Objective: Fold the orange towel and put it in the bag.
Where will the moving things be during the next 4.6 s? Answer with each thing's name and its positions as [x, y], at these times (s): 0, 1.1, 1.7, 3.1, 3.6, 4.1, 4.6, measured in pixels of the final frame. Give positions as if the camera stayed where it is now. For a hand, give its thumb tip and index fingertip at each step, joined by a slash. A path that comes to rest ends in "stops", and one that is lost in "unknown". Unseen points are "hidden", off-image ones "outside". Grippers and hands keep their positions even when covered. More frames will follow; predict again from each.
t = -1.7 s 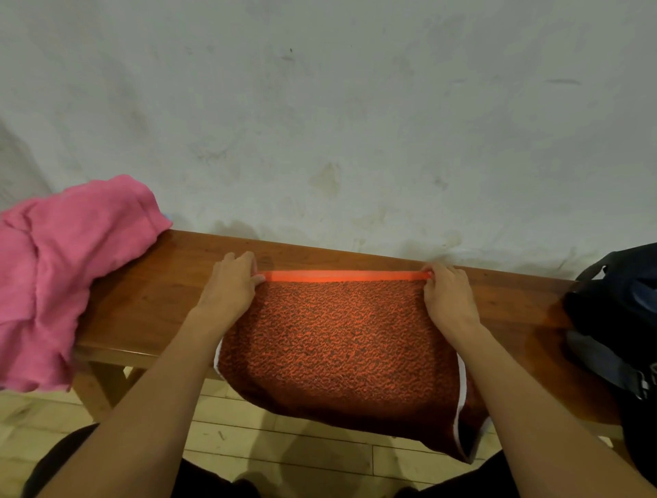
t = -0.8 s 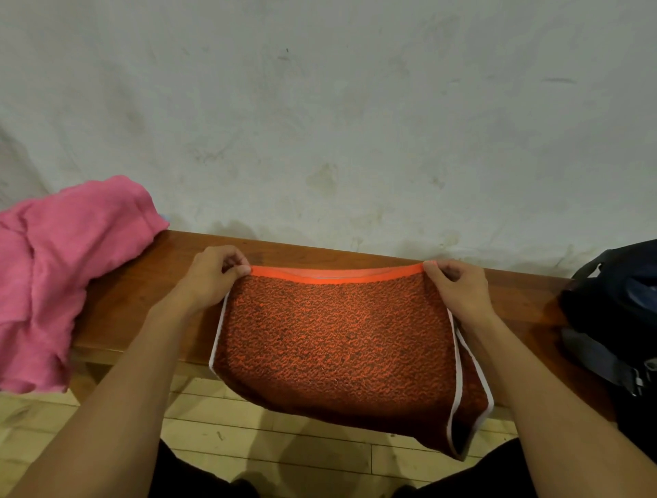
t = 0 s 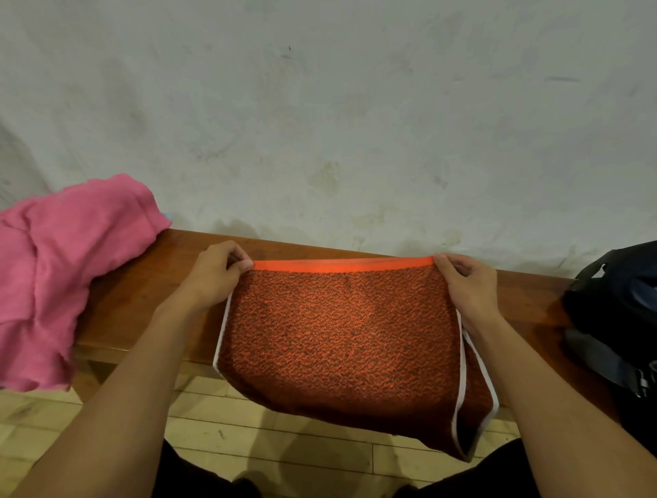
orange towel with white edges: [344, 345] [339, 335] [368, 188] [404, 213] [377, 329] [364, 316] [363, 332]
left hand: [248, 264]/[248, 266] [223, 222]/[229, 226] [116, 21]/[133, 28] [243, 164]/[250, 165] [252, 317]/[254, 327] [257, 260]/[263, 266] [262, 272]/[267, 274]
right hand: [438, 254]/[437, 253] [461, 239]/[464, 239] [598, 52]/[601, 29] [549, 179]/[538, 188] [495, 348]/[488, 351] [467, 282]/[461, 285] [459, 287]/[458, 290]

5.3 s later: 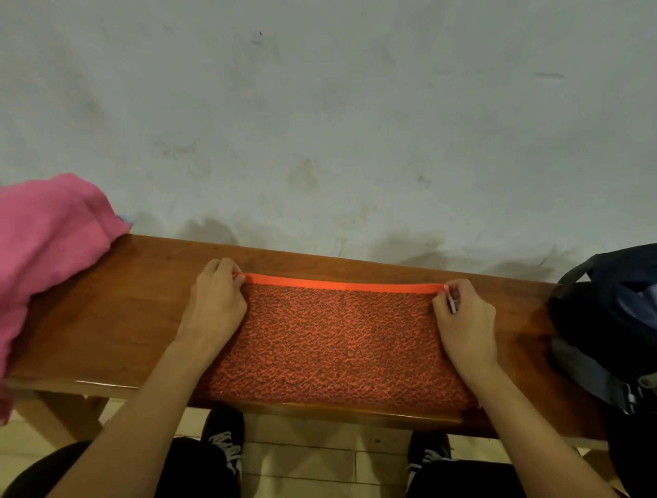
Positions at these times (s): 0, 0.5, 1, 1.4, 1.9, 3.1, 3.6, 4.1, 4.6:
orange towel with white edges: [339, 342] [338, 341] [337, 342] [335, 342] [330, 335] stops
left hand: [236, 276]/[239, 279] [228, 280]/[238, 276] [225, 279]/[235, 275] [227, 281]/[233, 281] [309, 298]/[305, 264] [337, 307]/[335, 274] [270, 291]/[262, 261] [251, 307]/[223, 303] [247, 280]/[235, 278]
right hand: [442, 291]/[442, 292] [439, 294]/[432, 282] [439, 290]/[434, 287] [444, 288]/[435, 292] [380, 296]/[388, 276] [350, 317]/[355, 281] [353, 316]/[359, 278] [352, 315]/[359, 278] [346, 315]/[357, 278]

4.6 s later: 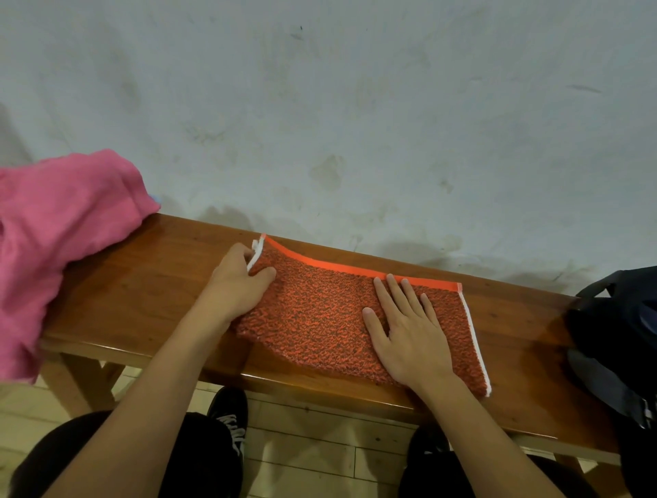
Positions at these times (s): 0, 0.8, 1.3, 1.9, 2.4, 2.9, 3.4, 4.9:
orange towel with white edges: [356, 319] [352, 310] [362, 319] [368, 319] [366, 346] [364, 374] [359, 379] [372, 352]
left hand: [272, 266]/[260, 263] [347, 248]/[339, 252] [365, 263]/[362, 265] [374, 276]/[380, 266] [347, 287]/[337, 288] [358, 320]/[361, 297] [357, 315]/[360, 311] [350, 275]/[347, 283]
right hand: [367, 308]/[378, 274] [304, 331]/[319, 279] [397, 282]/[388, 273] [391, 298]/[401, 282] [398, 315]/[396, 299] [402, 299]/[406, 311] [399, 337]/[421, 344] [428, 320]/[424, 318]

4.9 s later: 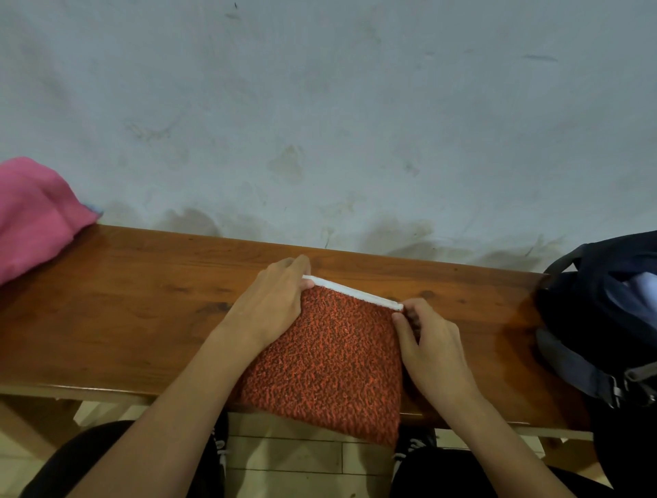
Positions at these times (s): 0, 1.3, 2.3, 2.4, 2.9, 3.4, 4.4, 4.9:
orange towel with white edges: [331, 357] [332, 349] [345, 328] [348, 325] [344, 333] [346, 329] [343, 322] [486, 259]
left hand: [308, 274]/[306, 283] [300, 272]/[307, 274] [350, 311]/[352, 270] [349, 305]/[347, 275] [355, 322]/[344, 287] [354, 317]/[356, 271] [329, 294]/[305, 248] [451, 226]/[462, 206]
right hand: [394, 314]/[389, 313] [345, 330]/[351, 287] [356, 311]/[364, 271] [359, 307]/[369, 276] [369, 301]/[388, 316] [356, 305]/[363, 270] [378, 288]/[383, 302] [531, 227]/[532, 211]

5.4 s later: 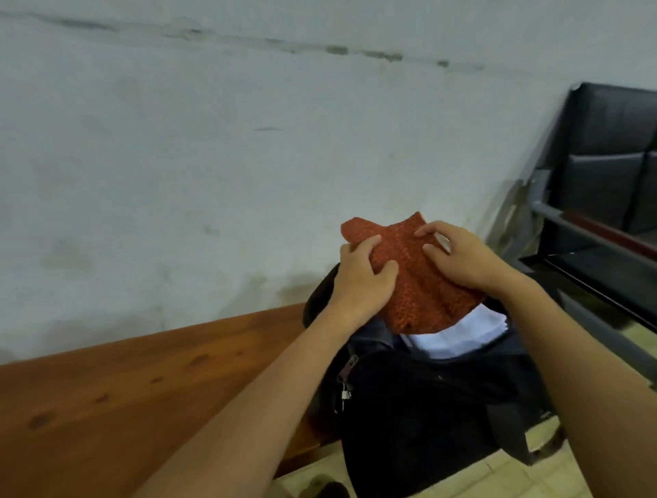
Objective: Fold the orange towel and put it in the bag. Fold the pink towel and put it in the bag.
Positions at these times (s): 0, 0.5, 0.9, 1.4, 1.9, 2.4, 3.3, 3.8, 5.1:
orange towel with white edges: [414, 275] [436, 305] [435, 308] [436, 308] [436, 308] hidden hidden hidden hidden
left hand: [394, 255]/[381, 233] [435, 317]/[409, 280] [459, 336]/[411, 276] [408, 292]/[408, 284] [173, 251]/[175, 277] outside outside unknown
right hand: [424, 248]/[414, 239] [453, 288]/[444, 275] [431, 285]/[443, 263] [418, 263]/[426, 273] [188, 233]/[192, 279] outside outside outside outside

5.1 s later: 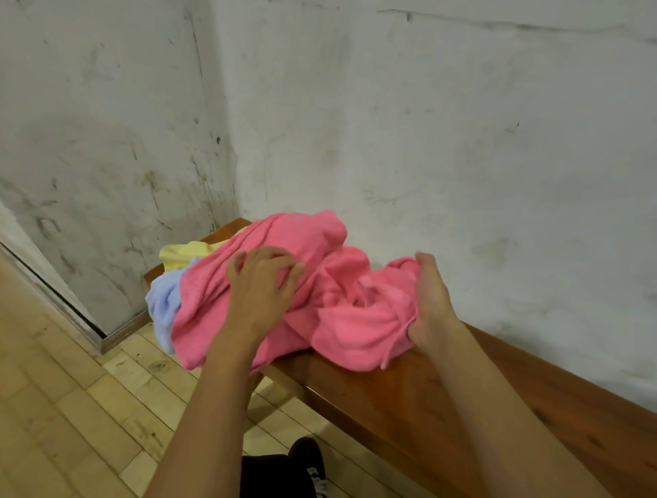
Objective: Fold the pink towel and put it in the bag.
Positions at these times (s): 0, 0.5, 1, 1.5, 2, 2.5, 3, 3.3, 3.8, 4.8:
pink towel: [354, 313] [384, 364] [404, 380] [400, 381] [439, 406] [488, 436] [500, 437] [500, 437] [525, 454] [522, 451]
left hand: [300, 264]/[302, 268] [333, 304]/[332, 289] [380, 346]/[371, 328] [275, 300]/[294, 260] [279, 291]/[290, 255] [305, 306]/[307, 269] [348, 310]/[337, 276] [434, 363]/[391, 307] [429, 377]/[398, 305] [596, 443]/[548, 369]
right hand: [405, 252]/[386, 271] [446, 348]/[467, 336] [490, 370]/[513, 346] [370, 346]/[372, 349] [462, 387]/[455, 390] [518, 420]/[501, 362] [513, 419]/[496, 358] [515, 418]/[498, 357] [564, 412]/[582, 387] outside

